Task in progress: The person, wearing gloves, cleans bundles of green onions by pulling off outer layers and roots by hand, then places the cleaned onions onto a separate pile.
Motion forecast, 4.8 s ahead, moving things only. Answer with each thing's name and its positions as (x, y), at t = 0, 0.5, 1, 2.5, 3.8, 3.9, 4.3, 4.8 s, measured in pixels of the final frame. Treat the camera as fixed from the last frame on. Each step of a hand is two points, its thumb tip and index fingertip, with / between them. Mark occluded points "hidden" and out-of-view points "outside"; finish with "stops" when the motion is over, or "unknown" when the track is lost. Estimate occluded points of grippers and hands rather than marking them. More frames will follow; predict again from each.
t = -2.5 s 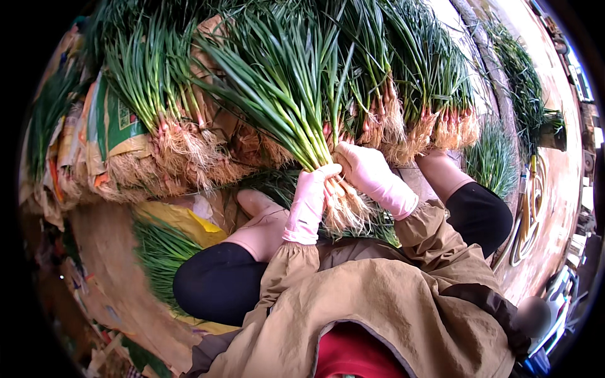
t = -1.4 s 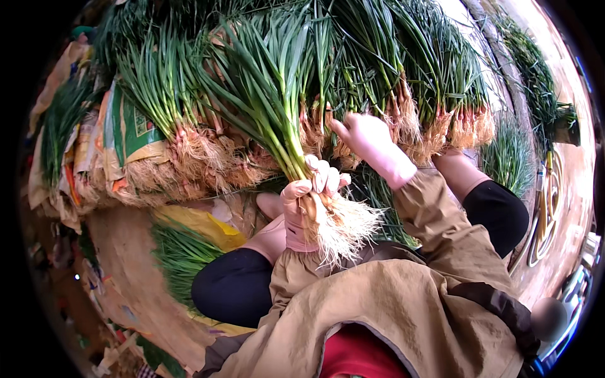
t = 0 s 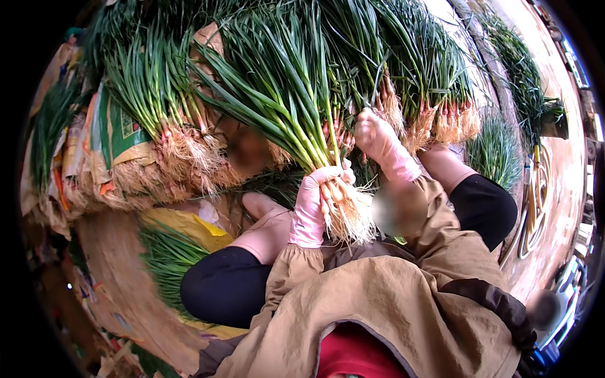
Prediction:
bunch of green onions: (299, 130) (293, 125) (299, 131) (298, 128) (316, 127) (306, 129) (297, 124) (301, 130)
left hand: (336, 170)/(346, 164) (325, 172)/(339, 153) (342, 172)/(343, 164) (335, 168)/(342, 156) (343, 174)/(360, 167) (330, 176)/(355, 161) (322, 173)/(343, 154) (327, 168)/(346, 159)
right hand: (370, 112)/(377, 113) (367, 94)/(366, 100) (347, 117)/(349, 121) (366, 129)/(363, 129) (361, 120)/(363, 124) (357, 177)/(357, 176) (367, 83)/(375, 81) (342, 128)/(339, 135)

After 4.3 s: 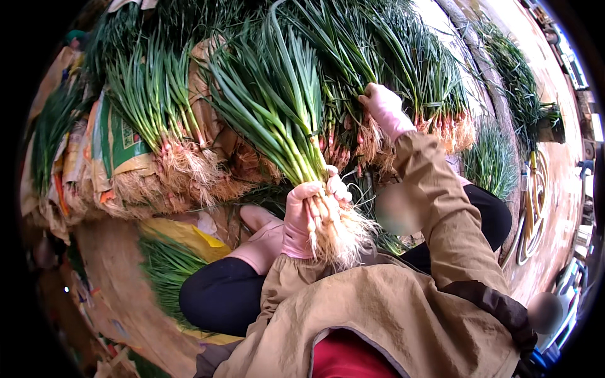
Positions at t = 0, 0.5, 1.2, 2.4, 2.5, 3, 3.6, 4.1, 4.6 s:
bunch of green onions: (290, 142) (295, 146) (291, 147) (304, 145) (286, 145) (289, 146) (293, 147) (295, 144) (288, 144)
left hand: (315, 189)/(335, 170) (321, 184)/(339, 174) (316, 186)/(336, 174) (327, 189)/(347, 174) (302, 199)/(321, 177) (323, 180)/(330, 174) (317, 185)/(337, 175) (324, 192)/(339, 171) (319, 184)/(333, 169)
right hand: (361, 97)/(369, 96) (335, 144)/(332, 151) (318, 143)/(317, 143) (401, 173)/(406, 172) (379, 146)/(384, 144) (332, 161)/(329, 162) (337, 125)/(321, 131) (336, 149)/(330, 148) (351, 124)/(351, 127)

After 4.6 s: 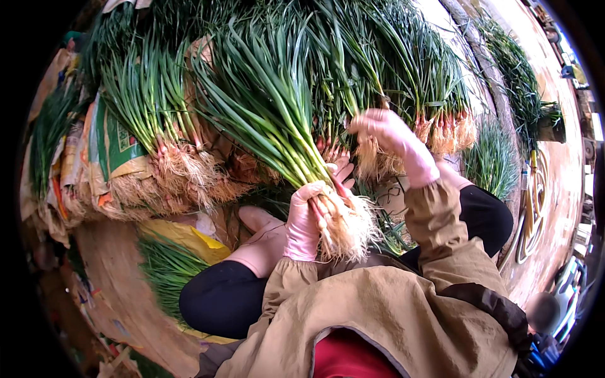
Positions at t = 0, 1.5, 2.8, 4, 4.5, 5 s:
bunch of green onions: (288, 144) (300, 150) (307, 150) (308, 149) (281, 139) (301, 146)
left hand: (320, 185)/(335, 170) (341, 190)/(350, 182) (327, 200)/(350, 164) (340, 193)/(345, 194) (307, 195)/(322, 172) (338, 186)/(347, 174)
right hand: (354, 123)/(354, 126) (351, 146)/(352, 147) (373, 161)/(376, 163) (338, 147)/(345, 146) (374, 124)/(379, 122) (343, 146)/(339, 154)

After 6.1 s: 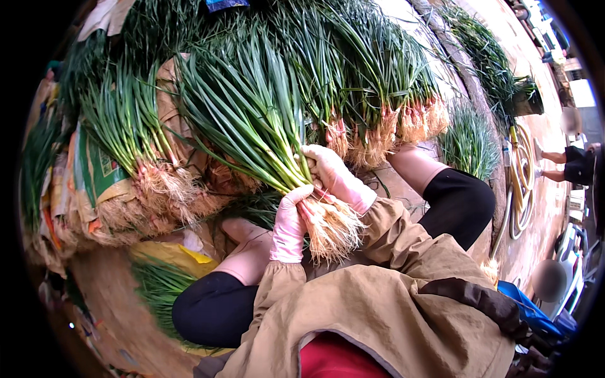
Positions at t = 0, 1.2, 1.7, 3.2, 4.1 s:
bunch of green onions: (271, 151) (273, 149) (267, 153) (255, 153) (251, 150)
left hand: (309, 187)/(316, 179) (307, 185)/(318, 178) (289, 197)/(309, 181) (286, 198)/(298, 180) (281, 189)/(290, 175)
right hand: (303, 148)/(298, 156) (321, 145)/(325, 148) (313, 183)/(317, 186) (286, 143)/(293, 151) (336, 164)/(341, 165)

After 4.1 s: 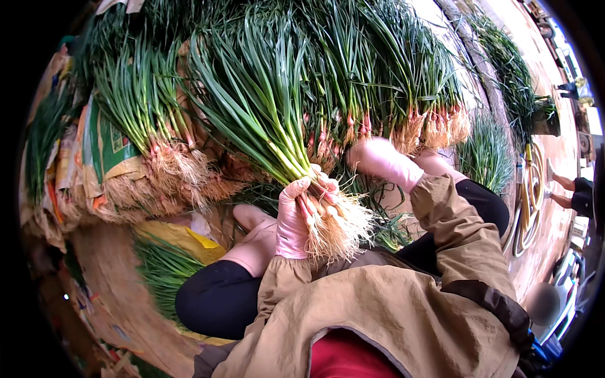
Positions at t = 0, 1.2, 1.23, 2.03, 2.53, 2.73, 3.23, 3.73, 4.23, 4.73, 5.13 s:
bunch of green onions: (277, 138) (291, 147) (291, 147) (283, 149) (304, 144) (297, 145) (298, 150) (286, 136) (299, 67) (124, 219) (146, 362)
left hand: (304, 182)/(315, 168) (309, 189)/(331, 175) (308, 189)/(333, 176) (292, 196)/(325, 164) (328, 181)/(344, 179) (319, 187)/(344, 182) (301, 190)/(338, 168) (307, 172)/(326, 156) (333, 87)/(361, 91) unknown
right hand: (358, 161)/(363, 162) (327, 134)/(320, 144) (326, 136)/(322, 144) (360, 138)/(370, 145) (339, 156)/(339, 162) (345, 135)/(343, 141) (338, 121)/(324, 132) (361, 157)/(356, 153) (403, 199)/(397, 120) (366, 201)/(364, 186) (354, 206)/(351, 199)

